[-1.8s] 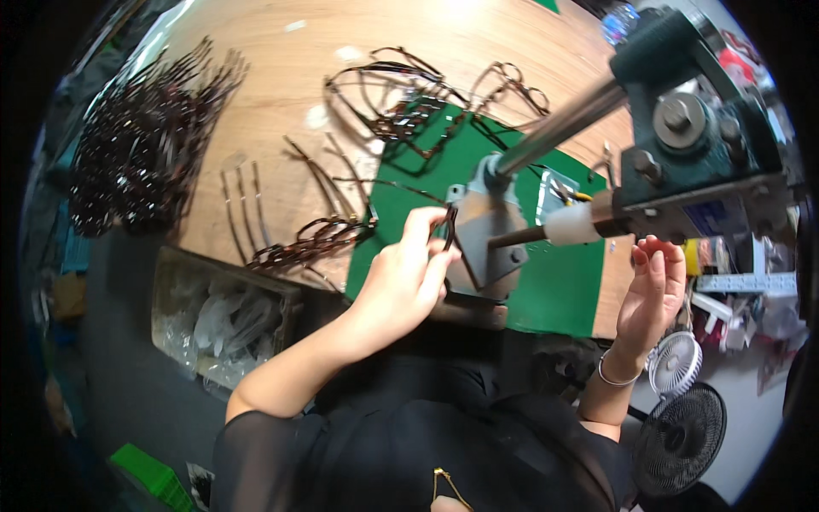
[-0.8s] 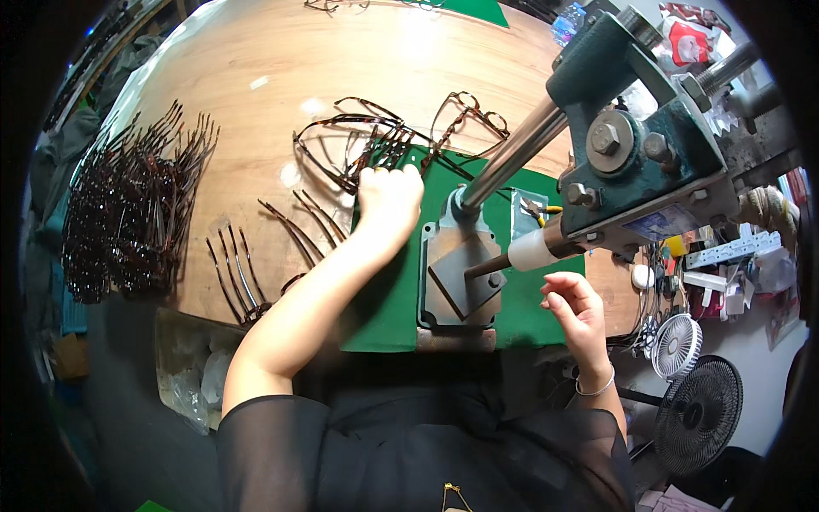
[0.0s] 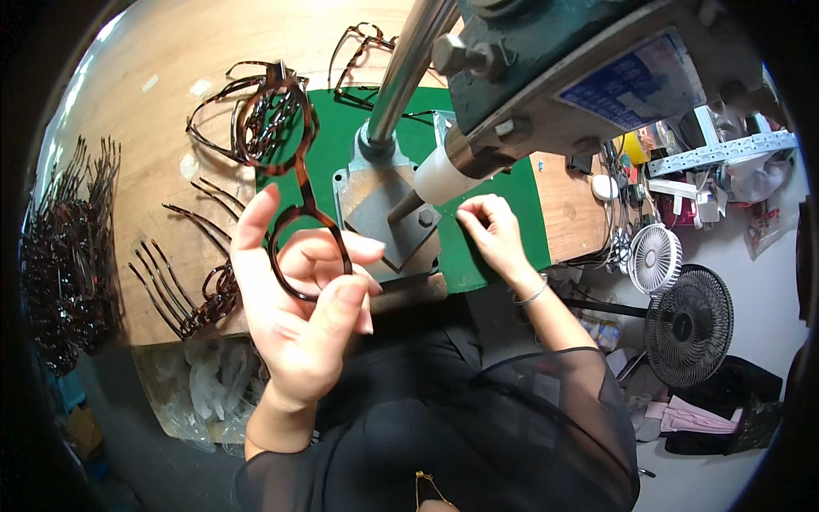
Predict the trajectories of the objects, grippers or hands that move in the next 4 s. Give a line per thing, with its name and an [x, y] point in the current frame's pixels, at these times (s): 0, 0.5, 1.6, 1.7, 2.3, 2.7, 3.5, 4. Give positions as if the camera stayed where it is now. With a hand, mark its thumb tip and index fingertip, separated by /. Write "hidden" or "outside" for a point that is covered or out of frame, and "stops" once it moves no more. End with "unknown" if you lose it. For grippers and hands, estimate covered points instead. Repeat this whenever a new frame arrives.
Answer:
tortoiseshell eyeglass frame: [305, 205] [325, 197] [394, 213] [394, 212] [404, 219] [408, 219] [385, 191] [397, 201]
left hand: [354, 282]/[270, 193] [401, 300]/[311, 198] [434, 324]/[377, 212] [436, 325]/[377, 213] [435, 330]/[382, 219] [438, 331]/[387, 218] [446, 309]/[364, 185] [436, 313]/[374, 199]
right hand: [466, 218]/[470, 211] [448, 214]/[455, 212] [430, 316]/[438, 301] [429, 315]/[438, 302] [431, 325]/[440, 308] [436, 327]/[442, 309] [448, 291]/[457, 278] [439, 312]/[450, 293]

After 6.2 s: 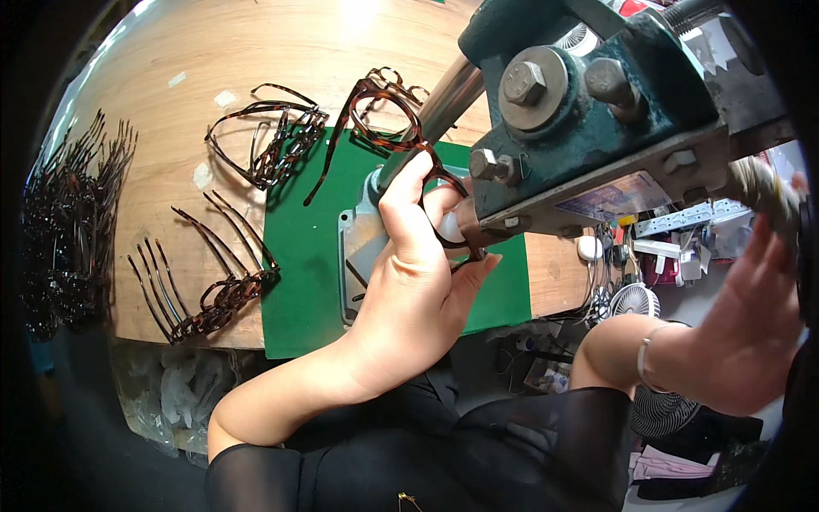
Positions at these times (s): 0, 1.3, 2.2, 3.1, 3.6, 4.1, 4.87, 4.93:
tortoiseshell eyeglass frame: [431, 160] [390, 332] [426, 353] [416, 314] [436, 309] [447, 308] [327, 257] [322, 257]
cloth-wrapped press lever: [765, 189] hidden hidden [755, 175] [748, 181] [713, 241] hidden hidden
left hand: [480, 254]/[428, 164] [381, 307]/[394, 337] [417, 381]/[427, 332] [440, 288]/[424, 223] [467, 265]/[450, 213] [472, 273]/[451, 219] [337, 281]/[324, 250] [329, 282]/[316, 251]

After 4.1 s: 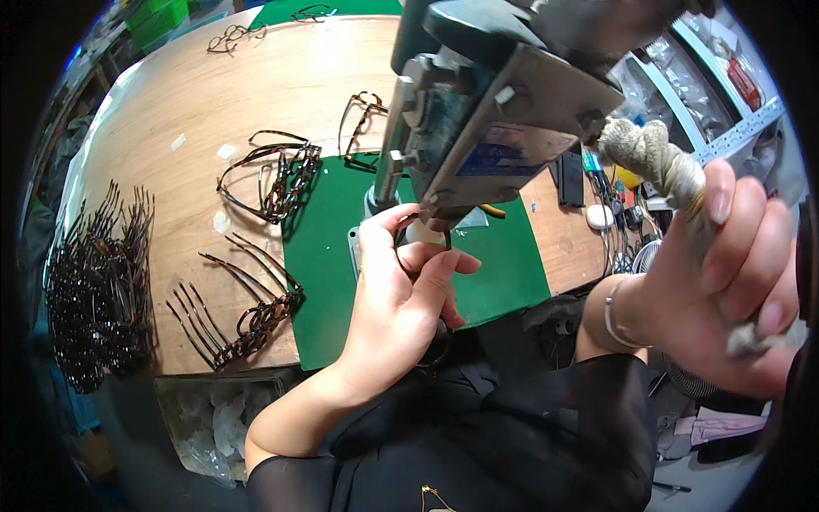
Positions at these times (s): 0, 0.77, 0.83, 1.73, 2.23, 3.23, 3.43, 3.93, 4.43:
tortoiseshell eyeglass frame: [433, 292] [335, 272] [331, 273] [111, 285] hidden hidden hidden hidden hidden
small stack of tortoiseshell eyeglass frames: [243, 343] [243, 343] [243, 343] [106, 308] hidden hidden hidden hidden hidden
tortoiseshell eyeglass frame: hidden hidden hidden hidden [251, 188] [251, 314] [281, 314] [293, 358] [236, 325]
left hand: [446, 256]/[421, 214] [347, 291]/[331, 267] [341, 294]/[326, 270] [116, 308]/[102, 285] [294, 201]/[270, 177] [251, 319]/[265, 311] [269, 346]/[262, 327] [262, 346]/[273, 361] [232, 392]/[236, 357]
right hand: [779, 309]/[793, 216] [569, 201]/[564, 167] [554, 206]/[550, 174] [491, 214]/[485, 205] [458, 245]/[455, 242] [454, 261]/[456, 237] [466, 270]/[465, 250] [444, 311]/[436, 280] [435, 297]/[430, 283]

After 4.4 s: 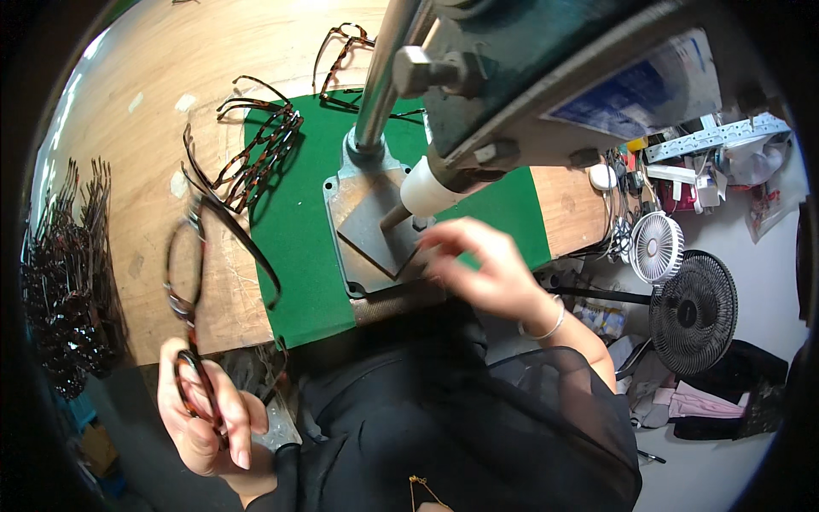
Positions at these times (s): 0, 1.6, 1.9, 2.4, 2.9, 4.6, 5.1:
tortoiseshell eyeglass frame: [191, 326] [374, 219] [382, 221] [360, 189] [406, 115] hidden hidden
left hand: [198, 414]/[199, 359] [413, 330]/[349, 221] [423, 331]/[355, 223] [428, 303]/[331, 183] [485, 207]/[388, 99] unknown
right hand: [434, 264]/[428, 247] [418, 321]/[425, 309] [421, 323]/[426, 312] [488, 269]/[481, 252] unknown

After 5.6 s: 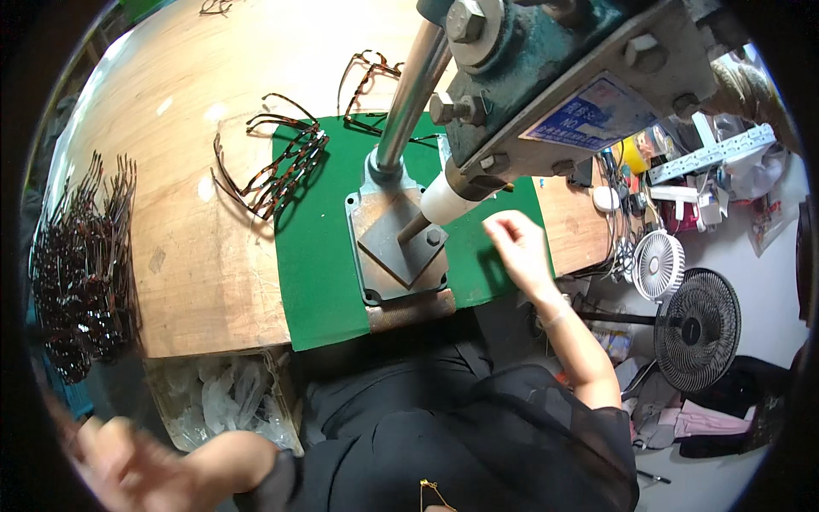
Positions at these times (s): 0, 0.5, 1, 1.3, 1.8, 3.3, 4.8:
tortoiseshell eyeglass frame: hidden [321, 352] [403, 367] [406, 373] [414, 367] [452, 277] [240, 334]
cloth-wrapped press lever: [745, 92] [745, 92] hidden hidden hidden [729, 144] [754, 101]
right hand: [499, 232]/[498, 219] [469, 222]/[474, 221] [417, 324]/[427, 315] [420, 336]/[425, 322] [427, 338]/[431, 324] unknown

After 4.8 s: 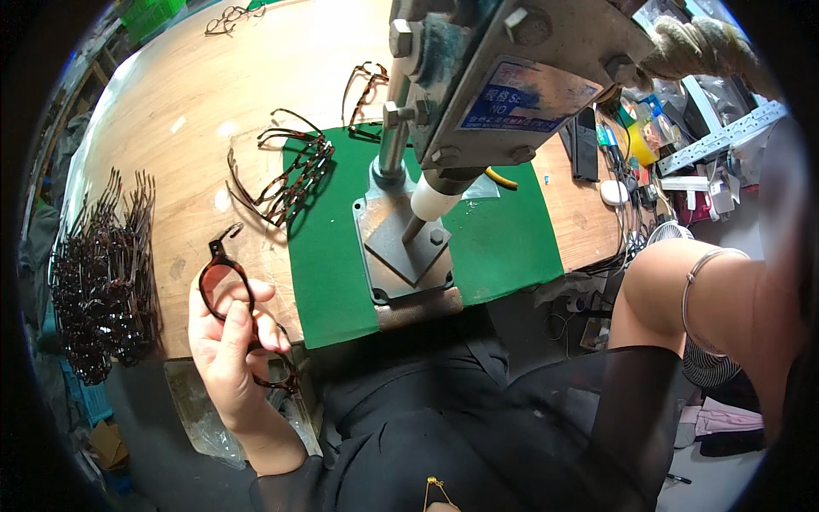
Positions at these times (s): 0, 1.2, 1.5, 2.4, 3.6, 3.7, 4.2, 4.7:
tortoiseshell eyeglass frame: [250, 329] [219, 306] stops
tortoiseshell eyeglass frame: hidden [259, 172] [249, 122] [207, 280] [294, 224] [302, 223] [375, 230] [373, 240]
left hand: [234, 302]/[228, 270] [282, 181]/[272, 156] [261, 122]/[261, 126] [162, 250]/[159, 235] [334, 277]/[272, 219] [351, 284]/[283, 218] [430, 315]/[362, 225] [425, 329]/[354, 238]

